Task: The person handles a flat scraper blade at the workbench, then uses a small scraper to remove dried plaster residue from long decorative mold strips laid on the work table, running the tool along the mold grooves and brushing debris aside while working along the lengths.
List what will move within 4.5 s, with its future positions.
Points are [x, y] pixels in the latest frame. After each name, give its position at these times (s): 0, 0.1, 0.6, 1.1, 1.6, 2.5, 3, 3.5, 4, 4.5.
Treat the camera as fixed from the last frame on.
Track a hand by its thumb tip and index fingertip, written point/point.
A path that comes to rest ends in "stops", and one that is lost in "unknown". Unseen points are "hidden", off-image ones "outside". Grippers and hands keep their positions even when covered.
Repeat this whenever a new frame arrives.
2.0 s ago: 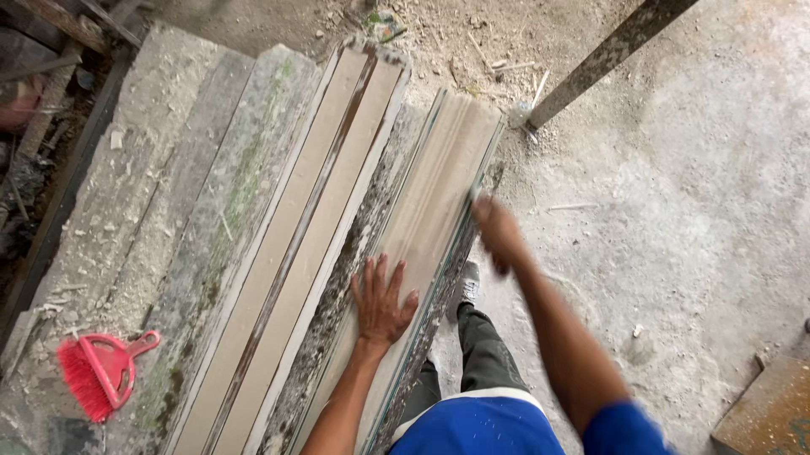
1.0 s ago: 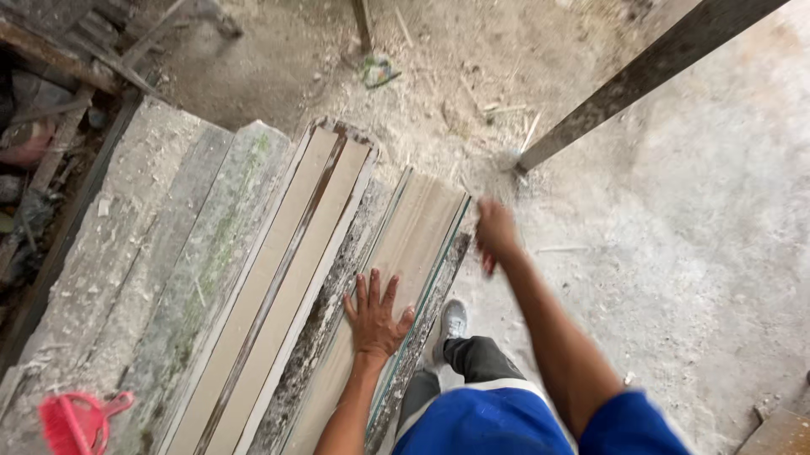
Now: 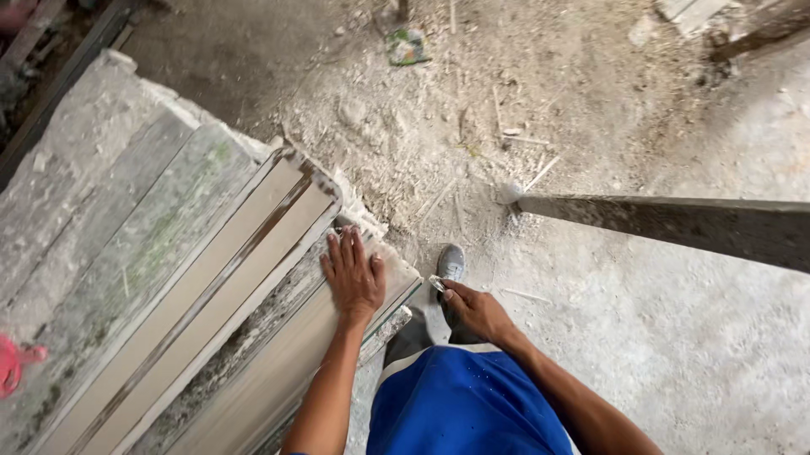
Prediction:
small red-handled scraper: [453, 296] [442, 293] [436, 284] [417, 261] [404, 229] [392, 241] [464, 169] [446, 169] [335, 240] [337, 226]
left hand: [376, 256]/[353, 229] [377, 257]/[354, 229] [377, 257]/[355, 230] [379, 257]/[357, 229] [369, 262]/[340, 240] [340, 310]/[308, 297] [337, 310]/[304, 300] [334, 306]/[299, 301] [329, 323]/[278, 355] [343, 316]/[286, 351]
right hand: [444, 297]/[439, 287] [441, 289]/[436, 280] [422, 270]/[417, 264] [406, 255]/[404, 247] [391, 218]/[389, 213] [374, 252]/[375, 240] [442, 188]/[432, 179] [437, 190]/[430, 178] [330, 276]/[327, 273] [333, 268]/[331, 265]

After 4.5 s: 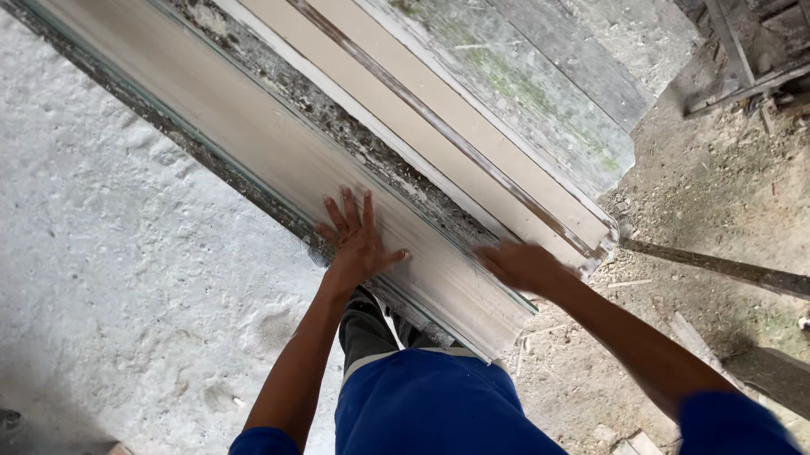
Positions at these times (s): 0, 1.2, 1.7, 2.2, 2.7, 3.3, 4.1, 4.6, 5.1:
small red-handled scraper: [521, 264] [504, 239] [348, 103] [250, 12] [235, 4] outside outside outside outside
left hand: [406, 255]/[362, 195] [293, 144]/[211, 107] [302, 154]/[227, 115] [308, 166]/[251, 135] [158, 42]/outside outside outside outside outside
right hand: [475, 259]/[467, 248] [469, 229]/[445, 209] [328, 110]/[311, 96] [235, 28]/[223, 17] [208, 20]/[194, 4] outside outside outside outside

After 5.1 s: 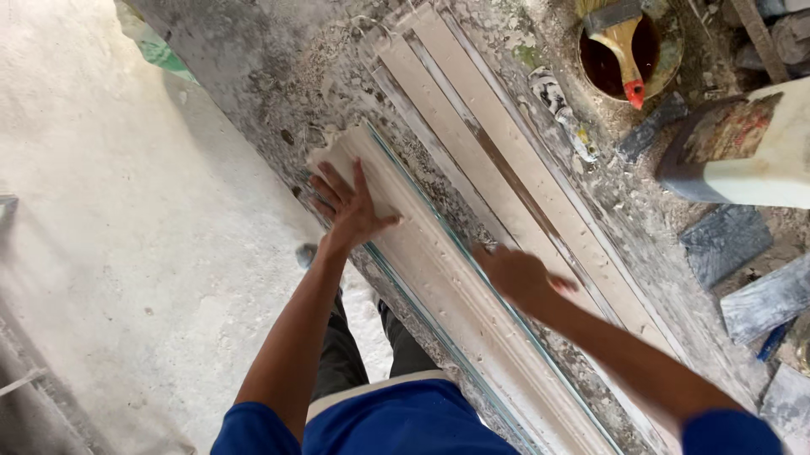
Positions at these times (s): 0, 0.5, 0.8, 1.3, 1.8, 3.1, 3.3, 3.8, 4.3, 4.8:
small red-handled scraper: [523, 268] [530, 280] [433, 137] [506, 268] [474, 220] [469, 341] [450, 282] [470, 266] [503, 301] [567, 376]
left hand: [402, 221]/[352, 159] [411, 238]/[364, 173] [419, 246]/[374, 180] [387, 210]/[353, 162] [373, 208]/[347, 154] [329, 165]/[328, 130] [351, 135]/[364, 106] [367, 124]/[392, 81] [422, 146]/[444, 109] [548, 317]/[581, 274]
right hand: [485, 258]/[467, 237] [490, 263]/[472, 240] [405, 146]/[395, 130] [477, 258]/[476, 231] [448, 210]/[439, 183] [490, 298]/[474, 297] [480, 263]/[460, 246] [504, 264]/[477, 250] [534, 301]/[531, 299] [613, 398]/[595, 387]

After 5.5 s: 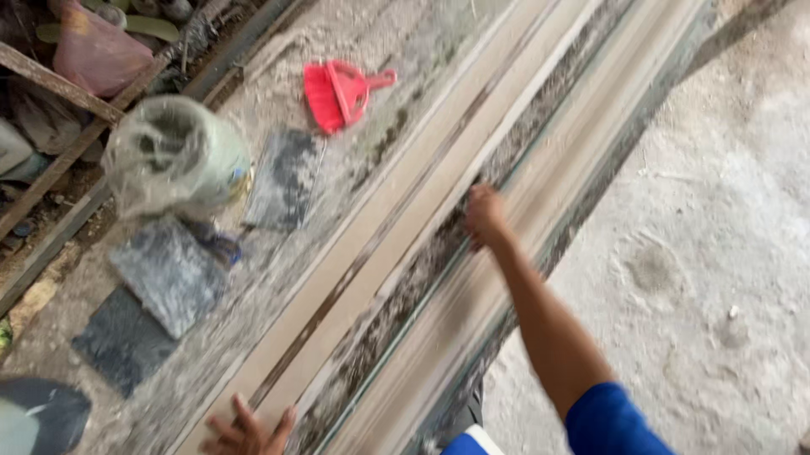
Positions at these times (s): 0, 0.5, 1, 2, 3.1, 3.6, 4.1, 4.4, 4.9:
small red-handled scraper: [477, 215] [492, 186] [601, 30] outside outside outside outside outside [644, 31]
left hand: [293, 392]/[235, 385] [306, 353]/[257, 352] [465, 145]/[426, 125] [548, 72]/[488, 70] [555, 16]/[516, 20] [555, 16]/[516, 19] [552, 26]/[513, 28] [550, 28]/[510, 33] [549, 28]/[506, 29]
right hand: [482, 182]/[469, 210] [494, 163]/[497, 157] outside/[592, 12] outside outside outside outside outside [622, 11]/[617, 12]

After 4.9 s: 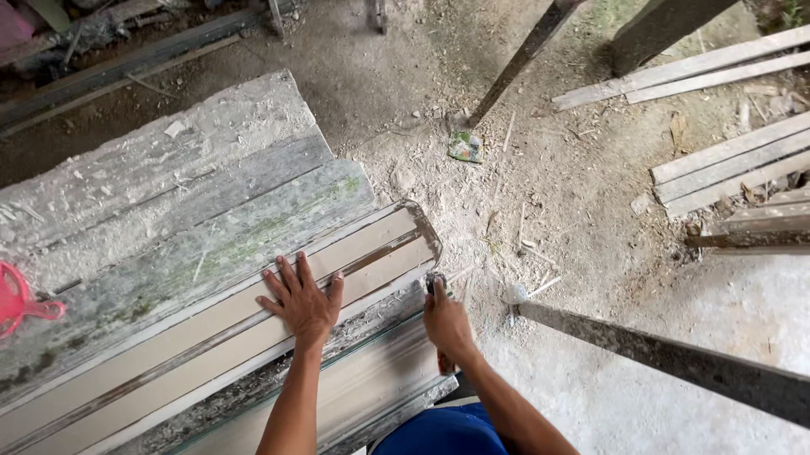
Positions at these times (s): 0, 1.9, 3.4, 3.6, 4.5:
small red-handled scraper: [440, 318] [446, 193] [417, 195] [326, 233] [337, 232]
left hand: [339, 277]/[299, 255] [275, 293]/[230, 317] [322, 288]/[238, 307] [321, 288]/[237, 308] [331, 274]/[250, 301]
right hand: [431, 287]/[439, 277] [421, 210]/[404, 205] [404, 216]/[392, 206] [319, 252]/[312, 243] [324, 255]/[307, 244]

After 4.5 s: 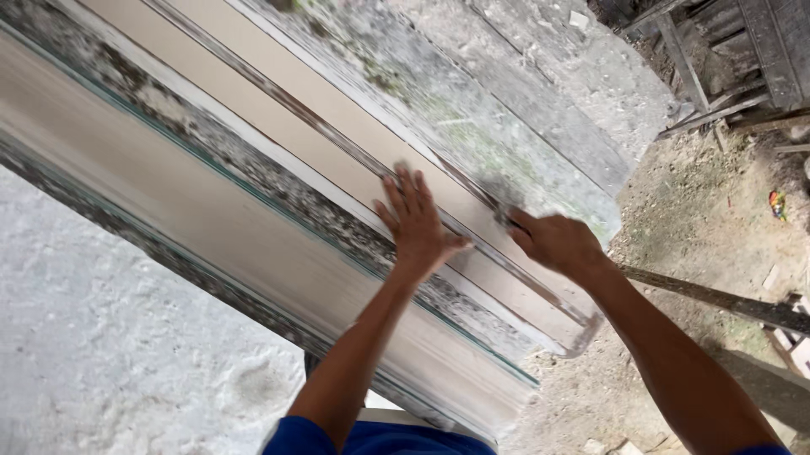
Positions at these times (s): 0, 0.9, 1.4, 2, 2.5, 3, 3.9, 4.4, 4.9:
small red-handled scraper: [537, 235] [442, 151] [422, 150] [595, 297] [404, 123] [375, 98] [387, 120] [369, 111] [347, 90]
left hand: [476, 242]/[413, 176] [354, 162]/[276, 81] [348, 167]/[275, 86] [326, 162]/[251, 69] [342, 161]/[291, 80] [251, 91]/[169, 8] [249, 91]/[164, 4] [166, 29]/outside [160, 28]/outside
right hand: [506, 232]/[500, 206] [415, 144]/[417, 136] [404, 127]/[414, 133] [563, 284]/[564, 265] [360, 115]/[370, 102] [336, 97]/[350, 90] [343, 111]/[357, 99] [323, 97]/[345, 88] [320, 75]/[331, 76]

